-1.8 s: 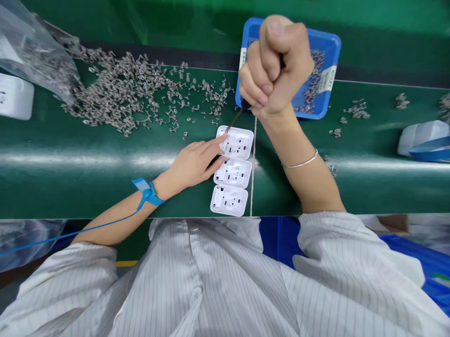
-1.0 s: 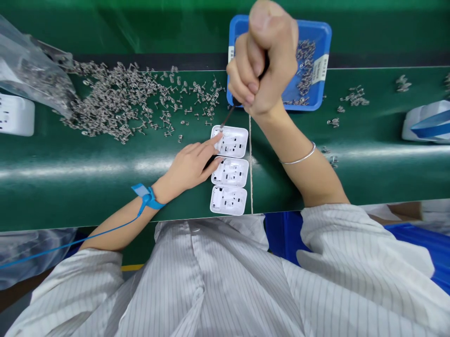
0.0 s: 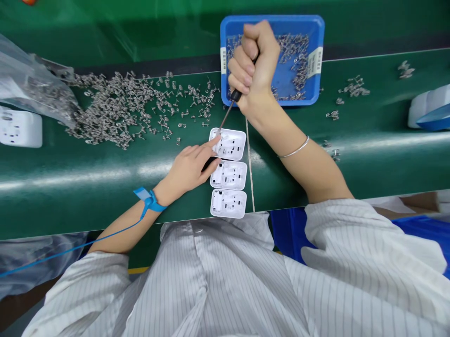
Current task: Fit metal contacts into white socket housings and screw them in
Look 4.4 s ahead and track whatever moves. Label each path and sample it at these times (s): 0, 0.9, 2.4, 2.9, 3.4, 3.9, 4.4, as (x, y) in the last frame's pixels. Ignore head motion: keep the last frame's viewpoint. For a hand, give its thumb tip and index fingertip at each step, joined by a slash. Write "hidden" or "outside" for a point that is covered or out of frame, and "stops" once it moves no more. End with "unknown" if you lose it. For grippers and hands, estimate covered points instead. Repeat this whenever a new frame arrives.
black-handled screwdriver: (237, 94) (236, 102) (239, 104) (236, 109) (240, 109) (234, 121) (241, 111)
right hand: (241, 23)/(255, 60) outside/(256, 66) (248, 4)/(266, 69) outside/(253, 76) outside/(262, 74) outside/(262, 94) outside/(271, 84)

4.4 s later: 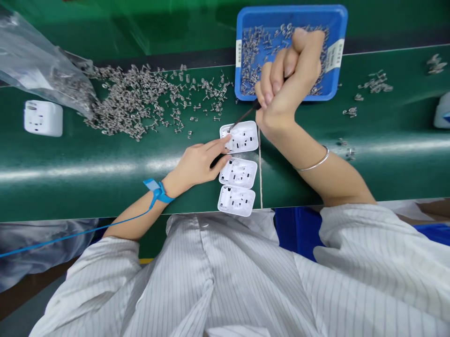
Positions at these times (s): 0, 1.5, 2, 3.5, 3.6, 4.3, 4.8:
black-handled screwdriver: (257, 104) (253, 105) (253, 96) (407, 80) outside (301, 107) (251, 150)
white socket housing: (236, 200) (236, 200) (236, 200) (236, 200) (239, 210) (240, 196) (238, 195)
left hand: (228, 157)/(228, 154) (228, 157)/(227, 156) (226, 154)/(229, 148) (237, 187)/(241, 154) (238, 206)/(252, 168) (239, 183)/(250, 160) (223, 153)/(228, 136)
right hand: outside/(290, 76) (280, 13)/(284, 71) (271, 18)/(280, 57) unknown

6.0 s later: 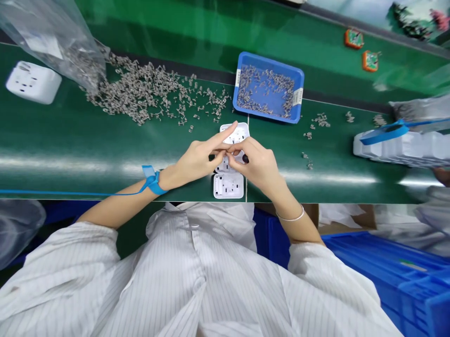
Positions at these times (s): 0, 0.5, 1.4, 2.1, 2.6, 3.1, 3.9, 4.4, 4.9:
black-handled screwdriver: (245, 158) (233, 157) (294, 110) (254, 155) (253, 165) (235, 183) (238, 187) (250, 192) (255, 108)
small metal contact: hidden hidden hidden (233, 156) (229, 154) (221, 178) (226, 180) hidden hidden
left hand: (223, 154)/(239, 123) (223, 161)/(233, 138) (228, 159)/(231, 130) (231, 160)/(231, 154) (232, 156)/(225, 155) (225, 200)/(241, 165) (223, 193)/(241, 167) (226, 196)/(242, 167) (233, 183)/(239, 145)
right hand: (231, 152)/(229, 152) (226, 156)/(225, 155) (278, 112)/(276, 115) (231, 154)/(234, 159) (232, 158)/(231, 156) (223, 181)/(223, 180) (228, 181)/(231, 180) (234, 188)/(228, 181) (299, 53)/(274, 80)

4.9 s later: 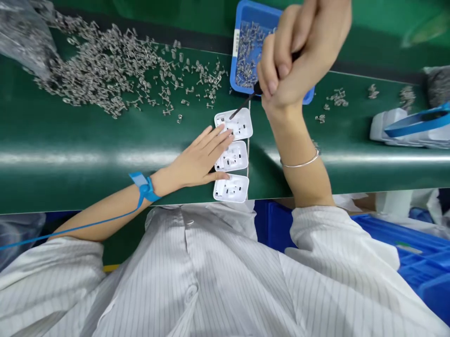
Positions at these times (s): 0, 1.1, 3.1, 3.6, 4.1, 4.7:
black-handled screwdriver: (258, 89) hidden hidden hidden (232, 187) (230, 182)
white socket housing: (231, 156) (231, 149) (226, 158) (221, 171) (226, 167) (223, 165)
left hand: (231, 183)/(238, 137) (232, 180)/(237, 138) (227, 160)/(232, 133) (221, 159)/(235, 138) (228, 190)/(239, 167) (229, 189)/(240, 170)

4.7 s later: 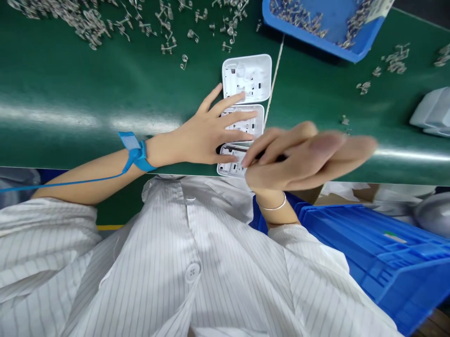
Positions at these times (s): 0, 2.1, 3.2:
black-handled screwdriver: (247, 149) (265, 135) (262, 136)
right hand: (347, 132)/(290, 163) (215, 149)/(229, 164) (209, 144)/(222, 157)

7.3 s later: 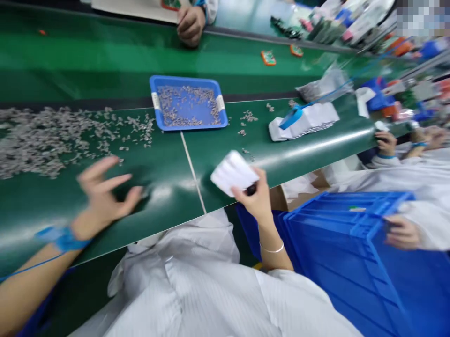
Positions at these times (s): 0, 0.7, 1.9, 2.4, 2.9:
black-handled screwdriver: (251, 189) (203, 154) (230, 179) (224, 129) (215, 119)
white socket housing: (234, 174) (175, 146) (210, 173) (203, 173) (203, 173)
left hand: (155, 183)/(140, 160) (186, 166)/(163, 126) (177, 190)/(181, 168) (177, 195)/(179, 173) (172, 189)/(177, 175)
right hand: (231, 190)/(243, 172) (184, 163)/(180, 147) (214, 177)/(212, 161) (214, 130)/(207, 128) (205, 124)/(202, 125)

